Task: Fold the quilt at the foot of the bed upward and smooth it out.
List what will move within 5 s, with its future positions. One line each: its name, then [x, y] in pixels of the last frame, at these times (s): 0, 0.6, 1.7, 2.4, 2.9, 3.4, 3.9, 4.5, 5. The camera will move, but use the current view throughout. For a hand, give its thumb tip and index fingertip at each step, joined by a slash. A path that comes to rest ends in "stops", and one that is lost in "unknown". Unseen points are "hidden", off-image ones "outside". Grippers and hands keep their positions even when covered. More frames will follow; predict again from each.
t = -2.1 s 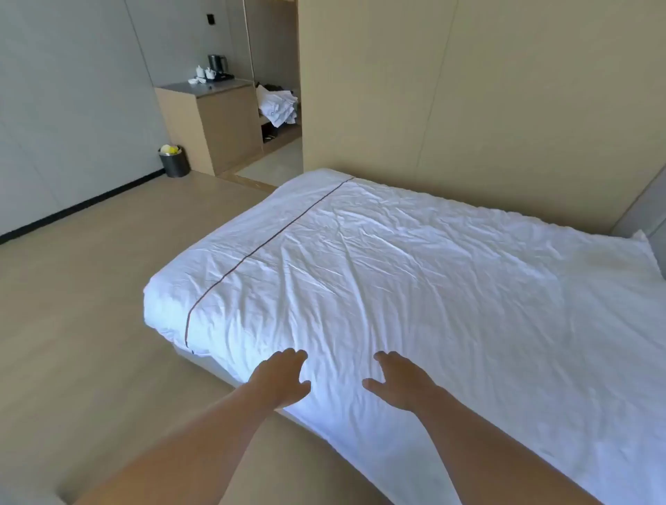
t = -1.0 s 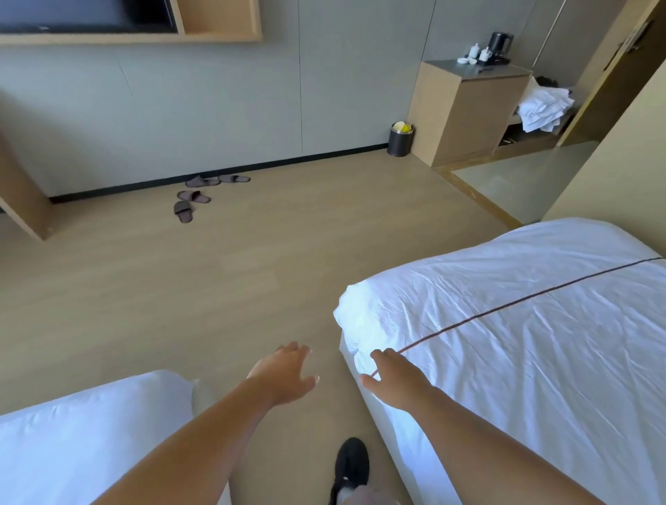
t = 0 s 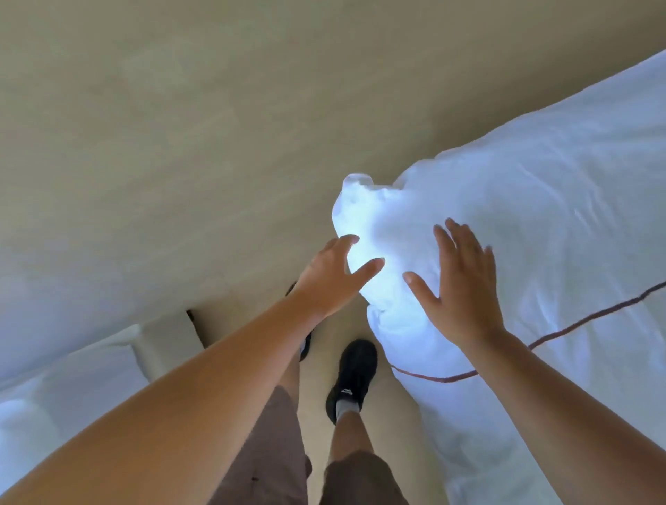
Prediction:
white quilt with brown stripe: [562, 271] [496, 247] [515, 286] outside outside outside outside outside outside
left hand: [381, 258]/[358, 235] [387, 231]/[362, 230] [338, 241]/[367, 249] [467, 271]/[466, 265] unknown
right hand: [411, 269]/[439, 229] [406, 252]/[441, 220] [406, 253]/[443, 218] [452, 298]/[479, 261] outside outside outside outside unknown

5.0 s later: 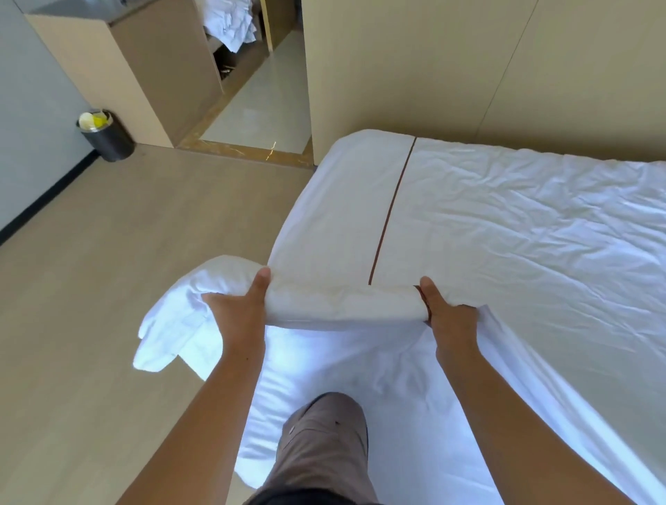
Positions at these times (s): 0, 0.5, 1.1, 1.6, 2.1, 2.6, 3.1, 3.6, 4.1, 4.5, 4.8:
white quilt with brown stripe: [510, 271] [488, 253] [468, 273] [476, 276] [546, 296] [546, 296] [546, 296] [546, 296] [546, 296] [546, 296] outside
left hand: [269, 266]/[223, 281] [315, 206]/[283, 229] [336, 220]/[315, 224] [336, 216]/[311, 224] [405, 294]/[389, 274] outside outside outside outside outside outside
right hand: [420, 276]/[429, 279] [405, 222]/[411, 242] [393, 238]/[400, 258] [391, 237]/[398, 256] [419, 299]/[435, 302] outside outside outside outside outside outside

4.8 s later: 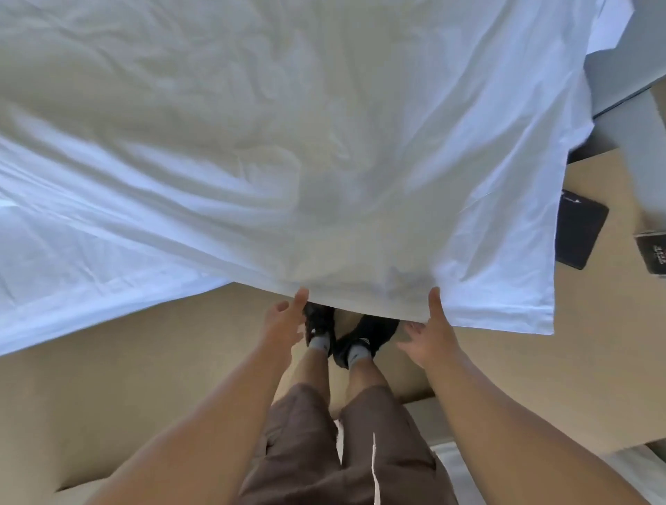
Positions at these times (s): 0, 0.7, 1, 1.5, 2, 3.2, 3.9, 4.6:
white quilt with brown stripe: [250, 146] outside outside outside outside outside outside outside
left hand: [308, 288]/[305, 308] [289, 171]/[289, 176] outside outside outside outside outside outside
right hand: [429, 284]/[415, 305] [530, 140]/[490, 166] outside unknown

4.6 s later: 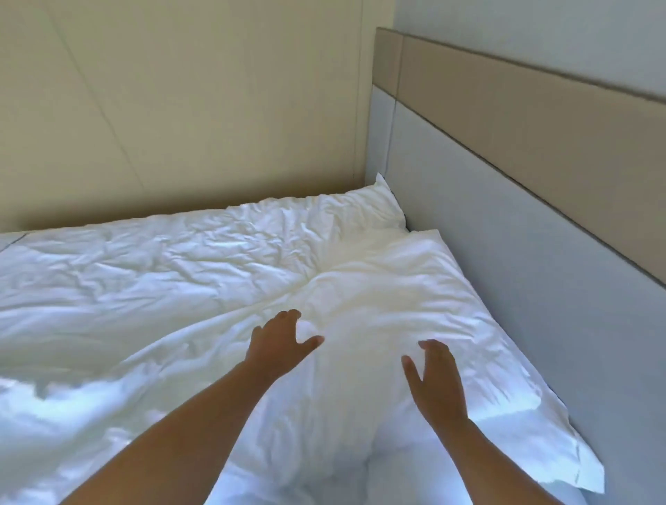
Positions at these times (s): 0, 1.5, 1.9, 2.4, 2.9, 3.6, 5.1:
white quilt with brown stripe: [198, 344] [124, 350] [131, 303] [138, 322] [41, 339] [0, 359] outside
left hand: [319, 335]/[296, 313] [82, 376]/[59, 385] [85, 303]/[60, 311] [101, 323]/[84, 333] outside outside outside
right hand: [402, 357]/[417, 351] [148, 362]/[176, 357] [148, 294]/[177, 295] [169, 309]/[187, 312] outside outside outside

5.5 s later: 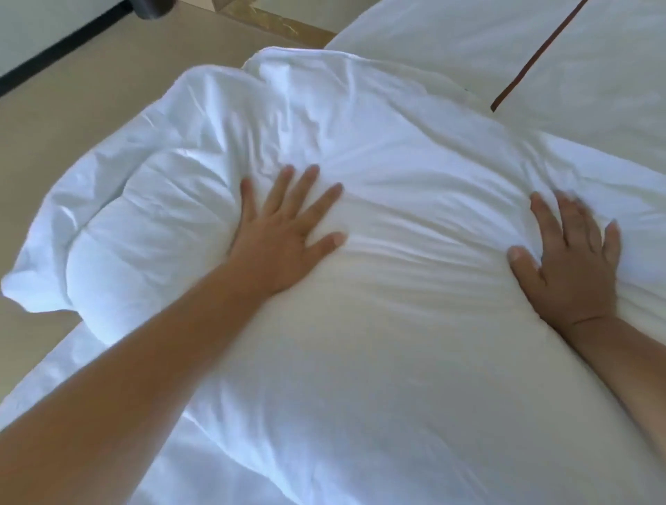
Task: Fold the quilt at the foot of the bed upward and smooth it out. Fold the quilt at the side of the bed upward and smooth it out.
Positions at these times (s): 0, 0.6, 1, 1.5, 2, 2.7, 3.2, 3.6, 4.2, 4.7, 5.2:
white quilt with brown stripe: [416, 281] [665, 400] outside outside hidden hidden hidden [348, 168] stops
left hand: [332, 234]/[328, 186] [520, 358]/[508, 293] outside/[559, 426] outside unknown
right hand: [515, 247]/[537, 200] outside/[309, 425] outside unknown

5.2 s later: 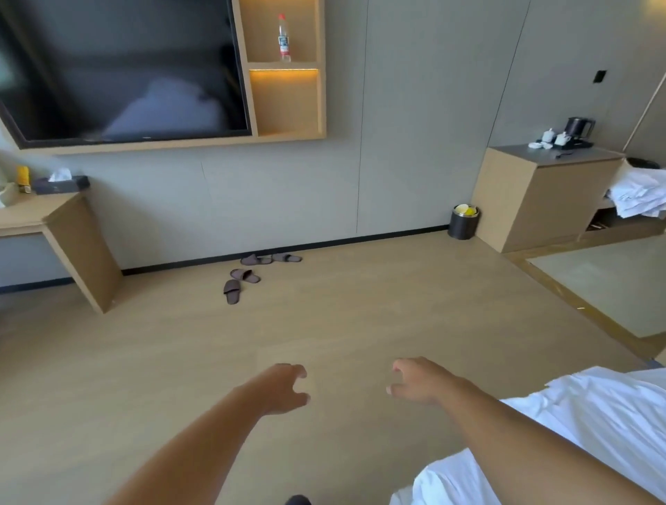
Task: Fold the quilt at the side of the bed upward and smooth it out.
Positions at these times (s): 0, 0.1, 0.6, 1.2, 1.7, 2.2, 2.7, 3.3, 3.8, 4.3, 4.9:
white quilt with brown stripe: [604, 427] [604, 427] [604, 427] [604, 427] [604, 427] [604, 427] [604, 427] outside outside outside outside
left hand: [310, 391]/[304, 369] [319, 344]/[316, 329] [435, 263]/[438, 259] [564, 245]/[566, 246] outside outside outside outside outside outside outside
right hand: [387, 386]/[396, 370] [389, 345]/[399, 335] [473, 284]/[486, 288] [600, 272]/[613, 277] outside outside outside outside stops

